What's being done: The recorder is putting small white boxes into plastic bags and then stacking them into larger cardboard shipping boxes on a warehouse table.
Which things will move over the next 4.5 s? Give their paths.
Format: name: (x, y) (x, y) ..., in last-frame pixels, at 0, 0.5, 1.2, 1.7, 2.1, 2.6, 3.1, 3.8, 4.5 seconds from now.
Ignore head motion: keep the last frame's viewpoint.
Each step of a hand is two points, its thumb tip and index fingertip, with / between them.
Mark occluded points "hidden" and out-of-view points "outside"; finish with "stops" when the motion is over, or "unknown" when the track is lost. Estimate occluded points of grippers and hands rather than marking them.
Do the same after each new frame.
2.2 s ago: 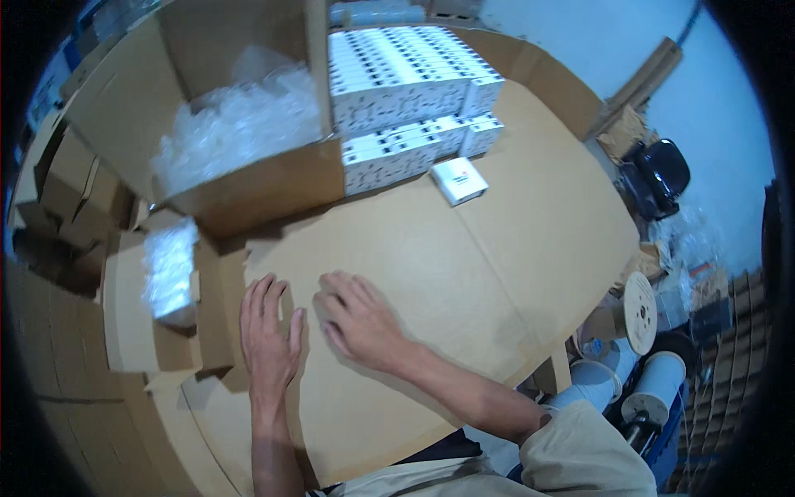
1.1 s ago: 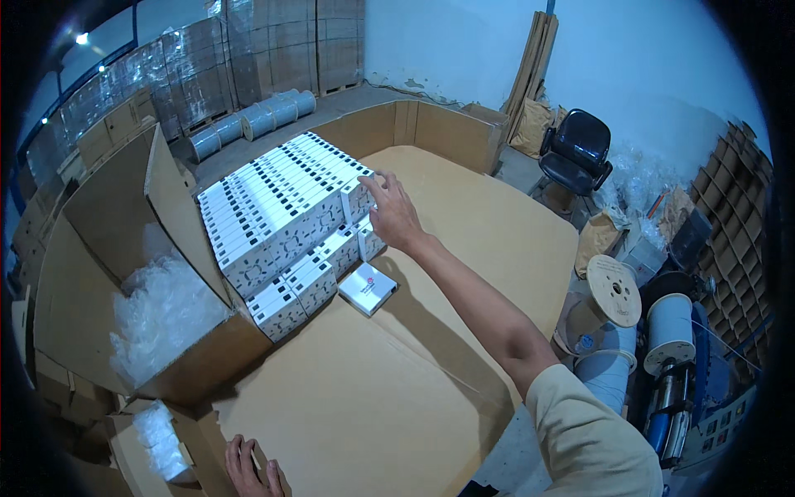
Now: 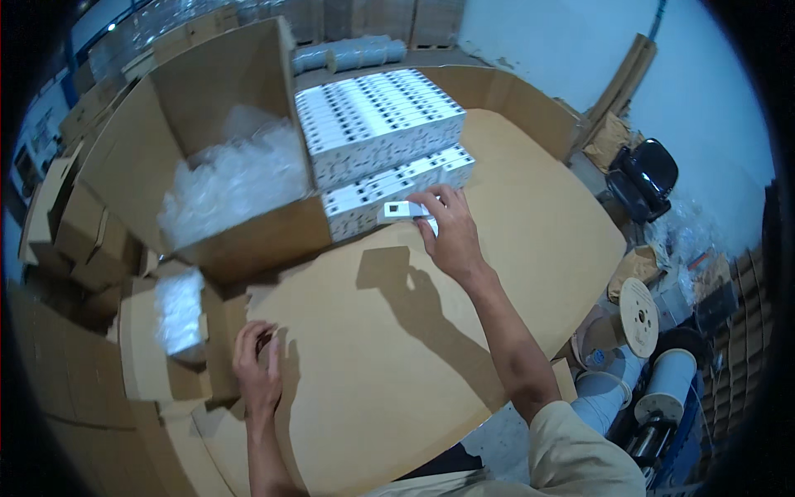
small white box with logo: (404, 212) (300, 323) (292, 316) stops
clear plastic bag: hidden hidden hidden hidden hidden hidden (214, 191) (180, 152) (300, 349)
left hand: (275, 341)/(270, 327) (281, 335)/(280, 318) (282, 339)/(271, 319) (287, 344)/(274, 321) (271, 352)/(248, 325) (181, 215)/(175, 188) (204, 225)/(207, 212) (150, 130)/(149, 134) (255, 331)/(255, 334)
right hand: (423, 223)/(414, 201) (328, 326)/(309, 308) (330, 318)/(336, 304) (334, 323)/(335, 306) (350, 328)/(348, 315) (353, 338)/(348, 329) (353, 344)/(345, 333) (350, 339)/(342, 327) (319, 342)/(328, 324)

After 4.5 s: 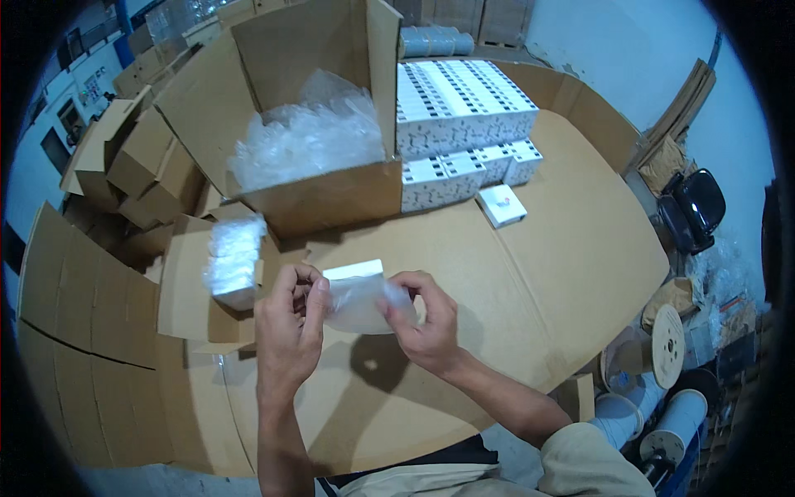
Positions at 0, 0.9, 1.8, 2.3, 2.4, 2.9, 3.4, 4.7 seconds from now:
clear plastic bag: (360, 306) (369, 309) (366, 333) (370, 332) (372, 333) (372, 339) (370, 337) (367, 317)
left hand: (319, 280)/(317, 284) (356, 313)/(354, 306) (318, 309)/(334, 313) (365, 316)/(358, 313) (370, 318)/(360, 314) (376, 323)/(360, 314) (373, 323)/(356, 311) (382, 340)/(365, 325)
right hand: (381, 301)/(393, 285) (400, 283)/(395, 290) (391, 289)/(383, 298) (389, 292)/(387, 298) (395, 290)/(393, 297) (384, 308)/(382, 292) (383, 313)/(382, 301) (392, 275)/(381, 252)

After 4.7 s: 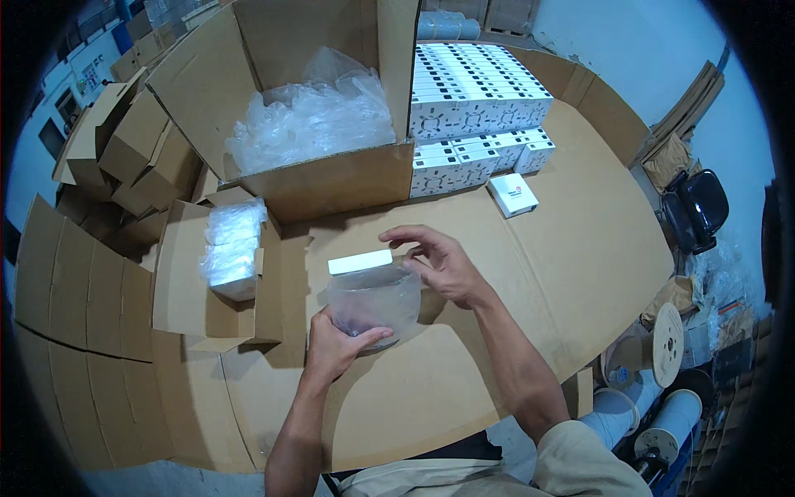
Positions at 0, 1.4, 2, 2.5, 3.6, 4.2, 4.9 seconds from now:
small white box with logo: (360, 266) (383, 235) (379, 256) (372, 265) (369, 285) (362, 277) (368, 279)
left hand: (390, 331)/(372, 313) (384, 327)/(365, 304) (385, 328)/(364, 302) (385, 326)/(362, 296) (357, 275)/(360, 274) (320, 265)/(336, 253) (330, 271)/(325, 262)
right hand: (402, 262)/(391, 237) (415, 248)/(429, 231) (409, 259)/(423, 238) (402, 262)/(410, 241) (392, 257)/(390, 249) (389, 259)/(389, 253) (399, 253)/(399, 250)

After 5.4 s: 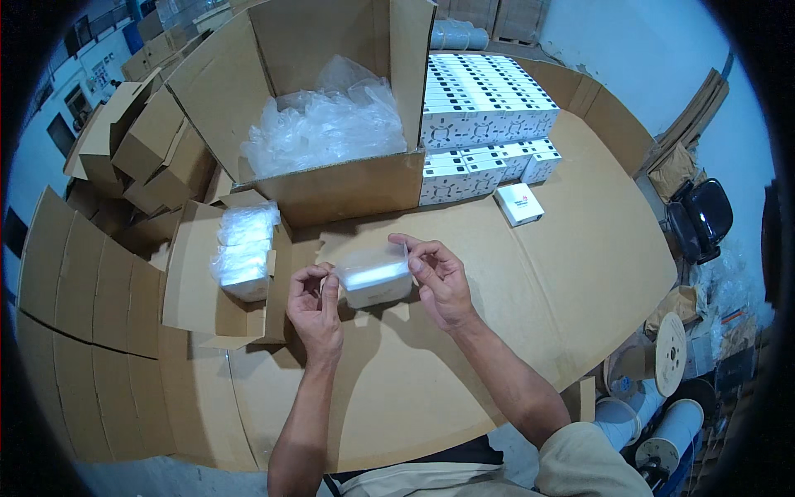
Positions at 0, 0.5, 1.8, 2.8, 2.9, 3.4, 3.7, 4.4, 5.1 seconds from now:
small white box with logo: (375, 282) (375, 279) (379, 281) (390, 281) (386, 282) (382, 289) (364, 258) (246, 279) (247, 294)
clear plastic bag: (374, 276) (373, 271) (379, 275) (392, 277) (389, 278) (382, 286) (362, 254) (244, 276) (245, 290)
left hand: (333, 278)/(324, 272) (342, 273)/(327, 255) (343, 264)/(337, 280) (381, 291)/(384, 278) (377, 288)/(376, 273) (382, 291)/(373, 269) (362, 345)/(335, 313) (363, 408)/(340, 375) (360, 412)/(338, 379)
right hand: (411, 263)/(410, 255) (397, 272)/(400, 240) (401, 260)/(404, 247) (397, 280)/(392, 264) (398, 282)/(393, 265) (409, 290)/(397, 273) (397, 265)/(390, 248) (286, 279)/(267, 258) (274, 294)/(265, 284)

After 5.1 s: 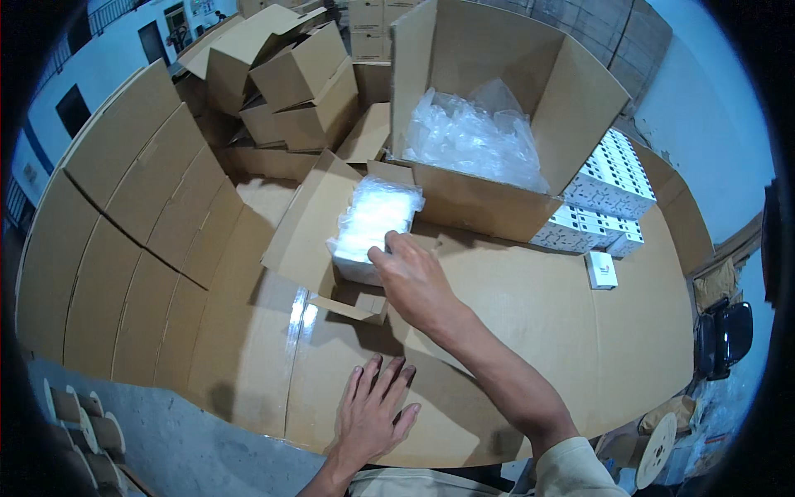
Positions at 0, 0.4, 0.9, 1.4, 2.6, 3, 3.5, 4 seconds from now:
small white box with logo: (581, 190) (581, 190) (581, 190) (581, 190) (582, 216) (562, 261) (505, 284) (499, 273)
left hand: (417, 409)/(410, 372) (406, 406)/(402, 368) (460, 364)/(465, 329) (479, 304)/(485, 274) (477, 302)/(482, 271) (476, 296)/(475, 264) (465, 270)/(474, 269) (469, 285)/(468, 246)
right hand: (384, 271)/(378, 259) (414, 282)/(416, 236) (590, 265)/(593, 249) (573, 208)/(583, 169) (581, 229)/(588, 209) (557, 278)/(564, 254) (510, 304)/(512, 281) (506, 292)/(519, 271)

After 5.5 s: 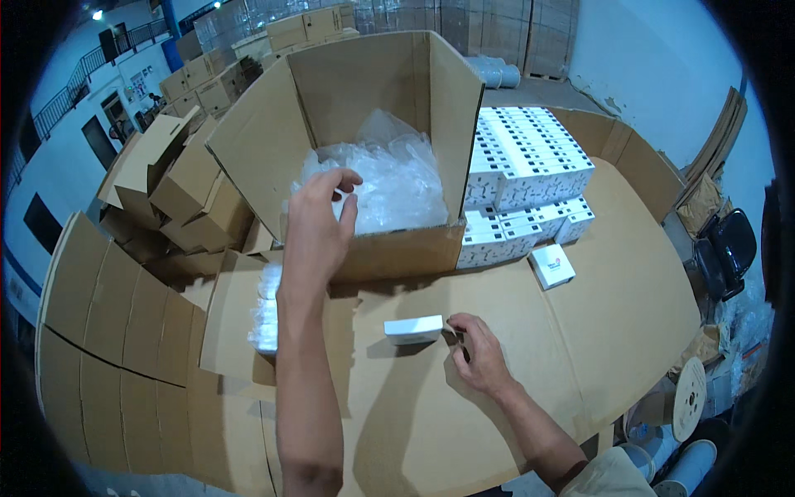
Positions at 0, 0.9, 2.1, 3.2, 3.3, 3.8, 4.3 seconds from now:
clear plastic bag: hidden (401, 193) (430, 350) (424, 378) (426, 379) (430, 385) (427, 374)
left hand: (353, 199)/(354, 183) (403, 206)/(392, 203) (405, 347)/(398, 338) (397, 358)/(376, 360) (398, 359)/(377, 361) (407, 363)/(395, 354) (399, 361)/(386, 364)
right hand: (461, 347)/(456, 324) (451, 350)/(449, 330) (471, 336)/(461, 327) (440, 354)/(441, 353) (441, 353)/(442, 354) (448, 357)/(453, 350) (448, 351)/(450, 347)

